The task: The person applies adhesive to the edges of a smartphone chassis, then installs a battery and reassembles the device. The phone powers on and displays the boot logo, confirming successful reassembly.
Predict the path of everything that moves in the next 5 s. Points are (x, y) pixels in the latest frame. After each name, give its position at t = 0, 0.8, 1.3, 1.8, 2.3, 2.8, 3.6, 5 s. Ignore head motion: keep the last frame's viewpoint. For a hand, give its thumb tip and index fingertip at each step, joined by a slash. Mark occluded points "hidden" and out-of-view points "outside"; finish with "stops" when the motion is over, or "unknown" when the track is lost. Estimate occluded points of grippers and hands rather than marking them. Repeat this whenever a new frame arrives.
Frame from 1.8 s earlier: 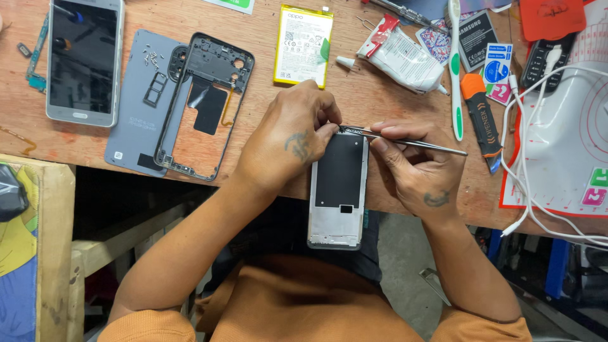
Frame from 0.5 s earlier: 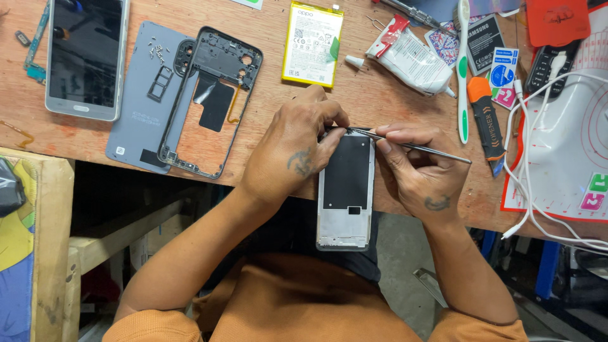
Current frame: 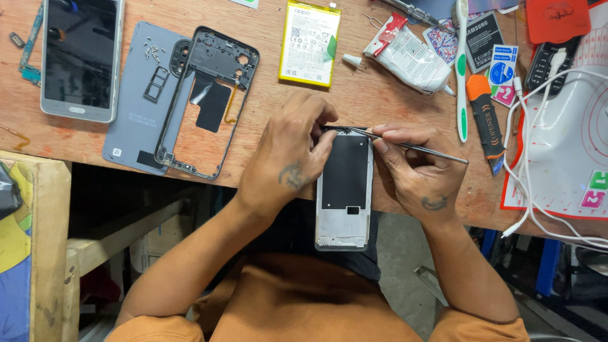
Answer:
left hand: (334, 132)/(331, 117) (337, 141)/(339, 126) (335, 147)/(339, 128) (334, 154)/(341, 137) (335, 140)/(334, 129) (332, 149)/(340, 132) (332, 148)/(340, 130) (334, 139)/(336, 126)

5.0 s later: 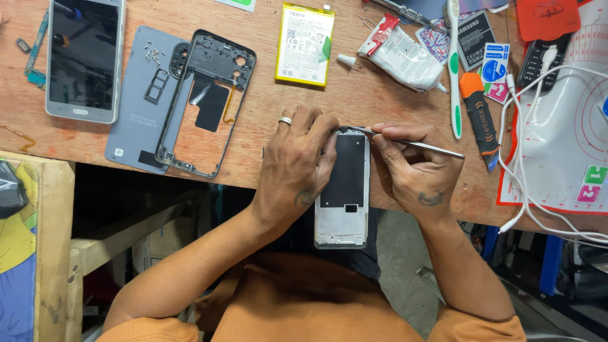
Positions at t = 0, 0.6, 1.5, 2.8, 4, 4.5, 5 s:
metal tweezers: (407, 142) (433, 138) (480, 117) hidden (386, 101) stops
white and red glue tube: (402, 55) (402, 55) (402, 55) (402, 55) (519, 25) (414, 100) (411, 107)
left hand: (334, 138)/(335, 124) (330, 128)/(330, 117) (299, 124)/(283, 128) (301, 106)/(295, 103) (320, 129)/(314, 122) (331, 148)/(320, 126) (332, 149)/(320, 129)
right hand: (379, 138)/(389, 133) (401, 131)/(418, 124) (436, 111)/(454, 103) (427, 109)/(436, 83) (486, 63)/(487, 49) (382, 115)/(406, 90) (379, 121)/(391, 104)

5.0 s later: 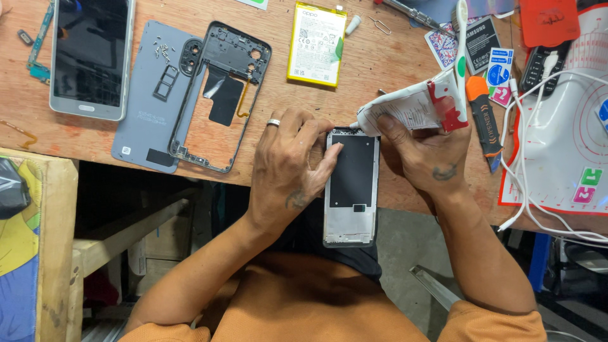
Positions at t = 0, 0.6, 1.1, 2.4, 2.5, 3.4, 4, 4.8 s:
white and red glue tube: (416, 105) (414, 111) (409, 117) (406, 125) (407, 125) (407, 127) (435, 108) (467, 40)
left hand: (336, 148)/(326, 127) (337, 150)/(326, 129) (337, 150)/(326, 129) (338, 151)/(327, 130) (337, 150)/(327, 129) (337, 151)/(326, 130) (337, 150)/(326, 129) outside
right hand: (384, 120)/(396, 102) (380, 123)/(391, 105) (379, 127)/(388, 110) (376, 131)/(385, 115) (390, 133)/(388, 120) (384, 134)/(379, 116) (406, 113)/(430, 98) (444, 68)/(470, 19)

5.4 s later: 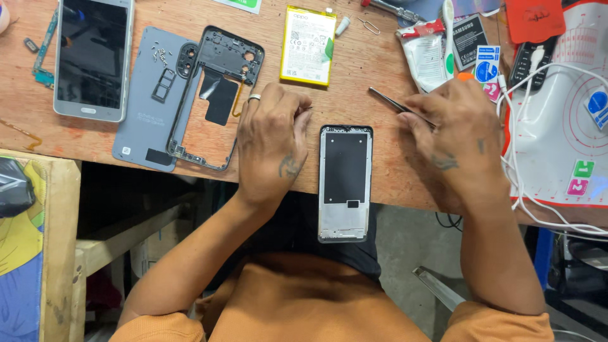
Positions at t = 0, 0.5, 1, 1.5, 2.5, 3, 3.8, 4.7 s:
metal tweezers: (405, 109) (426, 88) (365, 109) (366, 101) (386, 95) (391, 125) (387, 125) (408, 128)
left hand: (306, 113)/(305, 104) (293, 119)/(295, 102) (294, 117)/(295, 102) (296, 117)/(294, 104) (313, 125)/(313, 119) (315, 129)/(313, 121) (315, 130)/(313, 124) (323, 139)/(315, 121)
right hand: (404, 117)/(414, 105) (402, 107)/(429, 85) (349, 115)/(356, 105) (345, 109)/(358, 97) (371, 102)/(381, 88) (367, 132)/(383, 118) (363, 131)/(377, 119) (385, 131)/(402, 119)

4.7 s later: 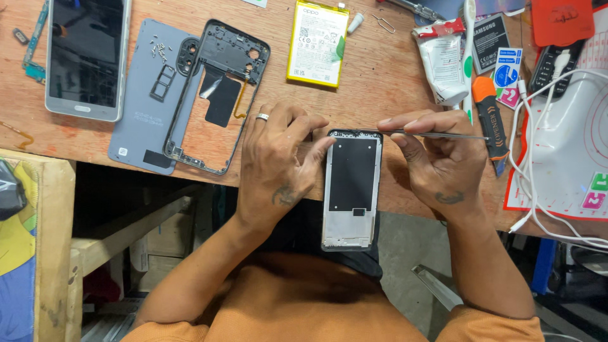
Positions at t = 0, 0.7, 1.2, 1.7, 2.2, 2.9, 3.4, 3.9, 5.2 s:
left hand: (330, 143)/(322, 123) (345, 157)/(329, 127) (345, 157)/(330, 129) (345, 158)/(347, 132) (343, 156)/(346, 130) (346, 155)/(337, 125) stops
right hand: (396, 136)/(416, 124) (391, 141)/(407, 130) (390, 143)/(405, 130) (388, 143)/(402, 130) (398, 136)/(418, 124) (394, 141)/(412, 127) (390, 141)/(404, 128) stops

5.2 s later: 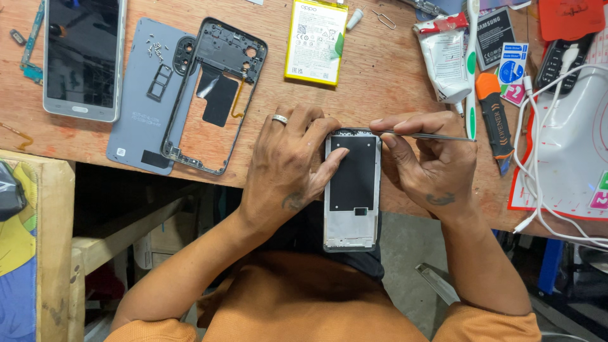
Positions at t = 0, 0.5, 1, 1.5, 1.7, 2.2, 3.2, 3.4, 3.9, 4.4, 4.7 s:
metal tweezers: (412, 135) (416, 136) (412, 135) (412, 137) (411, 136) (413, 137) (411, 135) (410, 135) (427, 131) (463, 110) (394, 129)
left hand: (344, 154)/(333, 127) (345, 155)/(336, 125) (344, 153)/(335, 126) (344, 154)/(335, 127) (344, 153)/(335, 126) (344, 155)/(347, 126) (344, 153)/(333, 126) (344, 153)/(333, 126) (344, 152)/(332, 127) (345, 151)/(332, 140) (347, 148)/(334, 138)
right hand: (387, 139)/(403, 126) (389, 139)/(407, 126) (388, 138)/(403, 127) (388, 141)/(403, 128) (387, 139)/(403, 128) (388, 140)/(405, 127) (387, 139)/(404, 128) (385, 138)/(403, 126) (397, 134)/(421, 120) (437, 113)/(427, 111) (376, 147)/(381, 144)

